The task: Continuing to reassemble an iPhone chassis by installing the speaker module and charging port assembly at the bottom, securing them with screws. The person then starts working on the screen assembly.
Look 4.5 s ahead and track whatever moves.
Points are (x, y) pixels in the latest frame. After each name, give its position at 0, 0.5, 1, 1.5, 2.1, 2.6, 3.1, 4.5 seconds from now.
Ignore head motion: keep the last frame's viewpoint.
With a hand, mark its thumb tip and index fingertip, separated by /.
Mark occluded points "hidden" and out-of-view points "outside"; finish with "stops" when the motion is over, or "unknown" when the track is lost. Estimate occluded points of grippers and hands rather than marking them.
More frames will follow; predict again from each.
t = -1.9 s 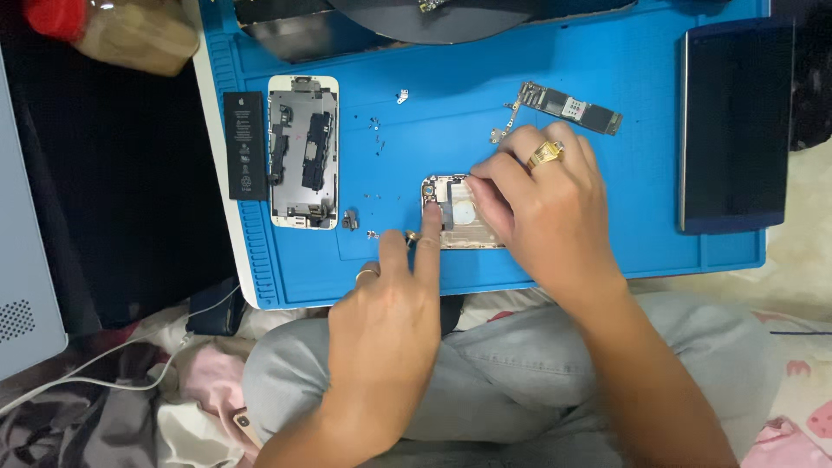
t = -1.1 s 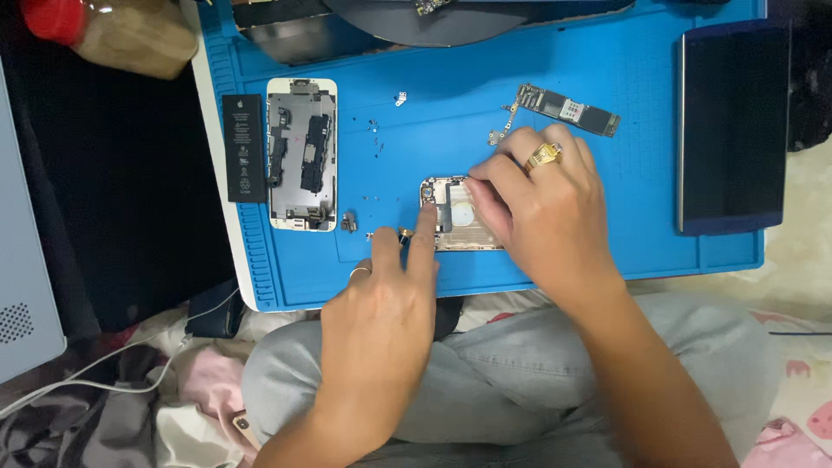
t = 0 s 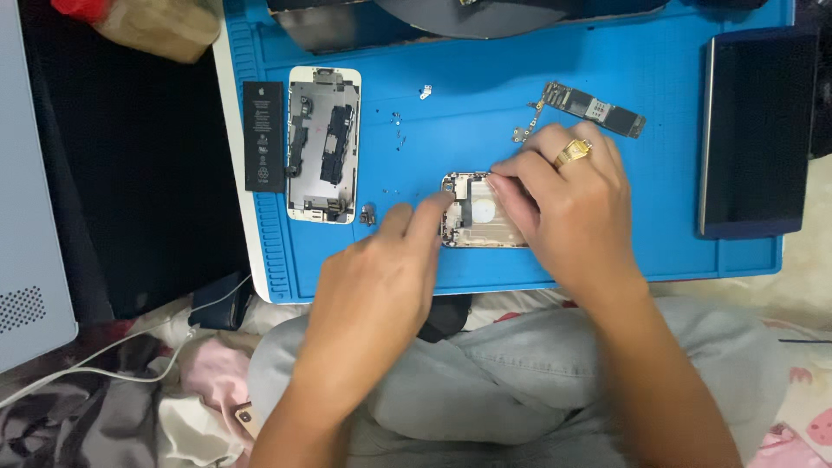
gold iPhone rear chassis: (495, 214) (498, 214) (525, 230) (536, 232) (533, 231) (537, 227) stops
gold precision screwdriver: hidden (314, 216) (252, 183) (293, 150) (341, 148) (363, 150) (322, 145) (358, 145)
left hand: (433, 239)/(445, 198) (284, 193)/(334, 187) (196, 154)/(235, 165) (321, 153)/(280, 109) (369, 161)/(338, 127) (391, 161)/(357, 131) (352, 143)/(313, 131) (387, 150)/(354, 130)
right hand: (489, 166)/(504, 174) (491, 170)/(505, 175) (527, 184)/(528, 181) (538, 182)/(520, 182) (537, 180)/(522, 179) (541, 176)/(525, 175) stops

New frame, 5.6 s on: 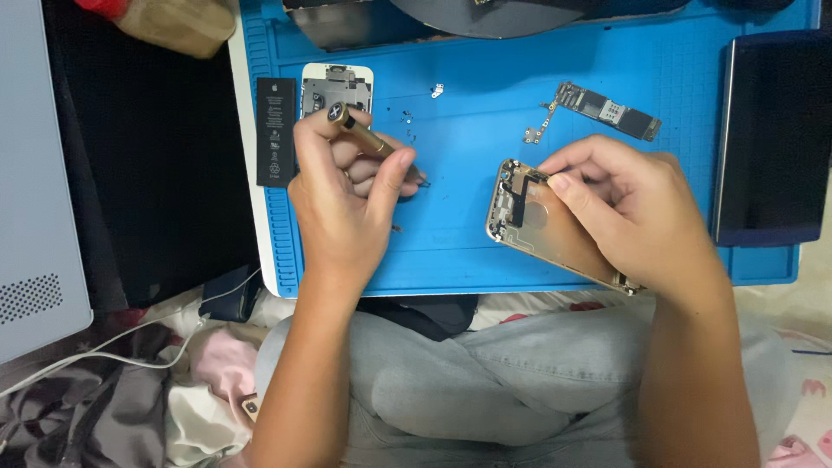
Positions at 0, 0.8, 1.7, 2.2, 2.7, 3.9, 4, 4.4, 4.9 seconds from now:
gold iPhone rear chassis: (555, 229) (554, 228) (554, 228) (555, 228) (559, 223) (538, 237) stops
gold precision screwdriver: (374, 143) (396, 157) (396, 159) (400, 160) (394, 160) (486, 229) stops
left hand: (409, 153)/(362, 126) (427, 165)/(382, 141) (430, 169)/(378, 149) (436, 172)/(384, 150) (432, 175)/(379, 146) (496, 255)/(484, 236) (497, 256)/(485, 234) (498, 253)/(490, 231) (481, 255)/(472, 236)
right hand: (559, 178)/(543, 181) (558, 178)/(542, 181) (559, 177)/(543, 180) (558, 177)/(542, 180) (564, 173)/(548, 174) (536, 184)/(524, 190) (535, 182)/(522, 190) (536, 183)/(522, 191) (536, 186)/(517, 180)

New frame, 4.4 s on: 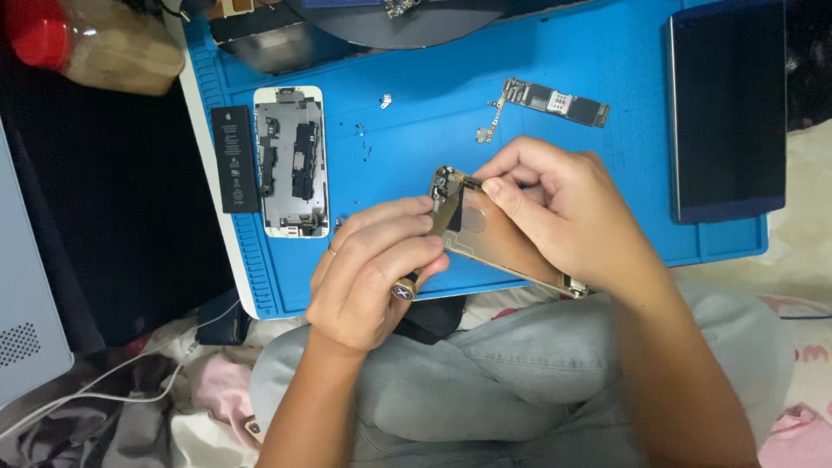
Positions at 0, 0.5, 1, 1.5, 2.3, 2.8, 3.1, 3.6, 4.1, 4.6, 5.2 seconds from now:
gold iPhone rear chassis: (499, 237) (494, 240) (487, 252) (486, 253) (487, 254) (487, 253) (487, 252) (486, 245) (492, 237) stops
gold precision screwdriver: (433, 234) (426, 236) (398, 207) (398, 204) (392, 202) (393, 202) (395, 202) (383, 225) (418, 236) (429, 224) (431, 223)
left hand: (446, 260)/(435, 239) (428, 264)/(418, 246) (382, 211)/(379, 204) (381, 204)/(377, 201) (375, 201)/(372, 198) (375, 202)/(375, 199) (381, 204)/(376, 198) (371, 243)/(353, 228) (407, 261)/(361, 288) (420, 248)/(390, 265) (423, 248)/(390, 264)
right hand: (491, 183)/(480, 192) (489, 187)/(472, 182) (481, 201)/(455, 193) (477, 206)/(458, 197) (480, 205)/(460, 199) (480, 204)/(460, 197) (481, 202)/(461, 199) (486, 193)/(464, 194) (488, 183)/(470, 186) stops

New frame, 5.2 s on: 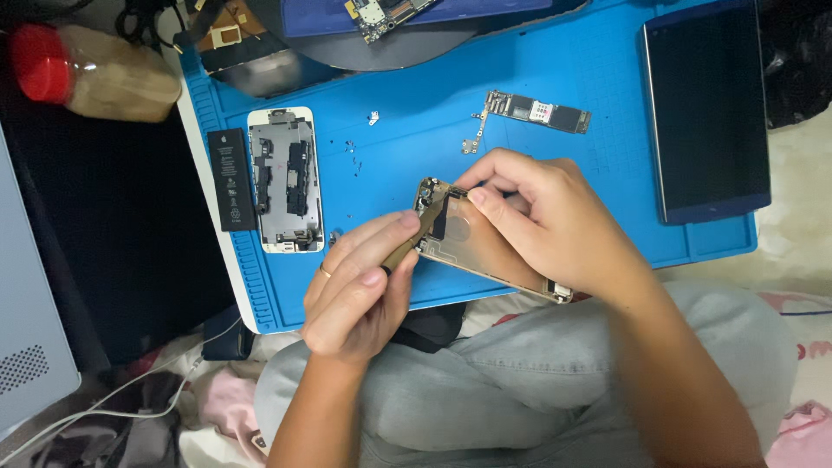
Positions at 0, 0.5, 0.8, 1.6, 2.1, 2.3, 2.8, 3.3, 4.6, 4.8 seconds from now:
gold precision screwdriver: (415, 235) (434, 233) (444, 242) (449, 253) (444, 255) (451, 255) (453, 260) (453, 261) (298, 276) (293, 267)
left hand: (409, 259)/(374, 277) (424, 269)/(420, 300) (445, 321)/(447, 320) (459, 326)/(460, 328) (446, 296)/(447, 321) (461, 326)/(464, 323) (460, 320)/(474, 332) (465, 322)/(472, 335) (256, 321)/(217, 331) (248, 288)/(212, 303)
right hand: (476, 192)/(461, 200) (476, 191)/(460, 197) (478, 191)/(461, 195) (480, 192)/(463, 201) (478, 190)/(462, 199) (480, 192)/(462, 197) (480, 197)/(464, 203) (479, 196)/(450, 198) (479, 210)/(467, 208) (483, 210)/(469, 203)

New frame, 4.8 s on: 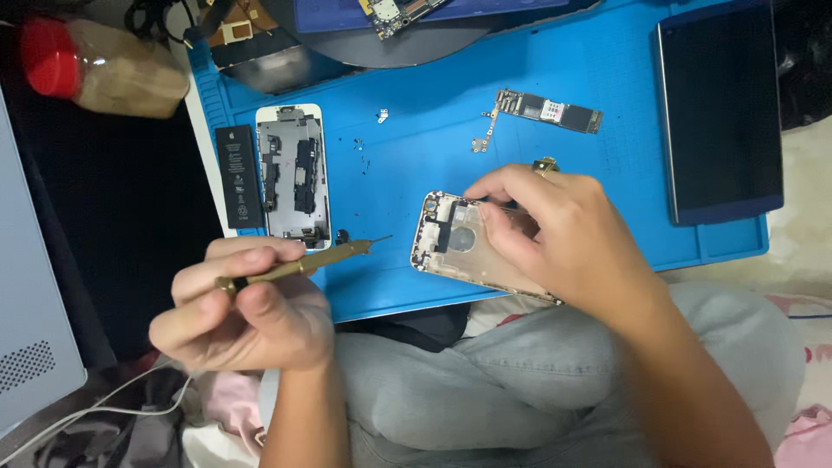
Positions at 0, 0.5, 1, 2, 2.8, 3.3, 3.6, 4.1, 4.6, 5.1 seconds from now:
gold iPhone rear chassis: (478, 248) (480, 236) (487, 221) (480, 223) (455, 219) (450, 221) (451, 220) (451, 220) (452, 222) (467, 219)
gold precision screwdriver: (300, 265) (322, 271) (329, 244) (340, 200) (352, 210) (371, 211) stops
left hand: (255, 286)/(220, 300) (281, 281)/(252, 294) (398, 238)/(380, 232) (339, 196)/(284, 184) (339, 206)/(281, 195) (367, 206)/(306, 194) stops
right hand: (490, 209)/(476, 202) (499, 200)/(477, 190) (510, 181)/(487, 170) (494, 185)/(482, 176) (451, 209)/(450, 190) (436, 219)/(451, 214) (437, 215)/(457, 219) (438, 216)/(457, 217) (437, 216)/(455, 215) (445, 230)/(452, 192)

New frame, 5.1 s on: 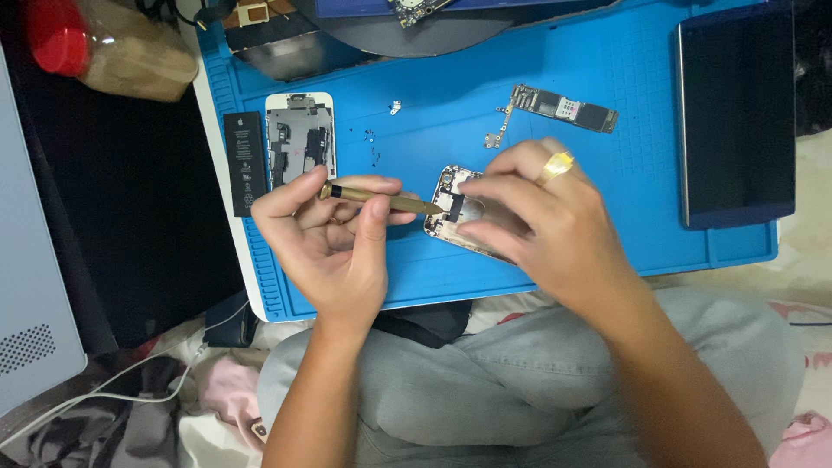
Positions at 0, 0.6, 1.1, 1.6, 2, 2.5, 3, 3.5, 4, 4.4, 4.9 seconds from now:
gold iPhone rear chassis: (478, 214) (476, 217) (497, 215) (502, 214) stops
gold precision screwdriver: (387, 200) (361, 222) (454, 225) (470, 214) (471, 213) (480, 210) (482, 209) (493, 213) stops
left hand: (380, 199)/(323, 184) (341, 225)/(276, 236) (449, 246)/(431, 248) (465, 233)/(451, 240) (468, 229)/(452, 238) (471, 256)/(487, 254) (477, 251)/(484, 255) (483, 264)/(502, 260) (495, 270)/(511, 269) (495, 266)/(515, 271) (508, 257)/(520, 271)
right hand: (455, 225)/(464, 187) (502, 257)/(509, 208) (489, 249)/(526, 199) (484, 246)/(527, 197) (485, 244)/(523, 198) (487, 246)/(528, 202) (490, 245)/(529, 204) (489, 243)/(525, 200) (490, 247)/(525, 197) (493, 249)/(526, 203) (492, 246)/(529, 205)

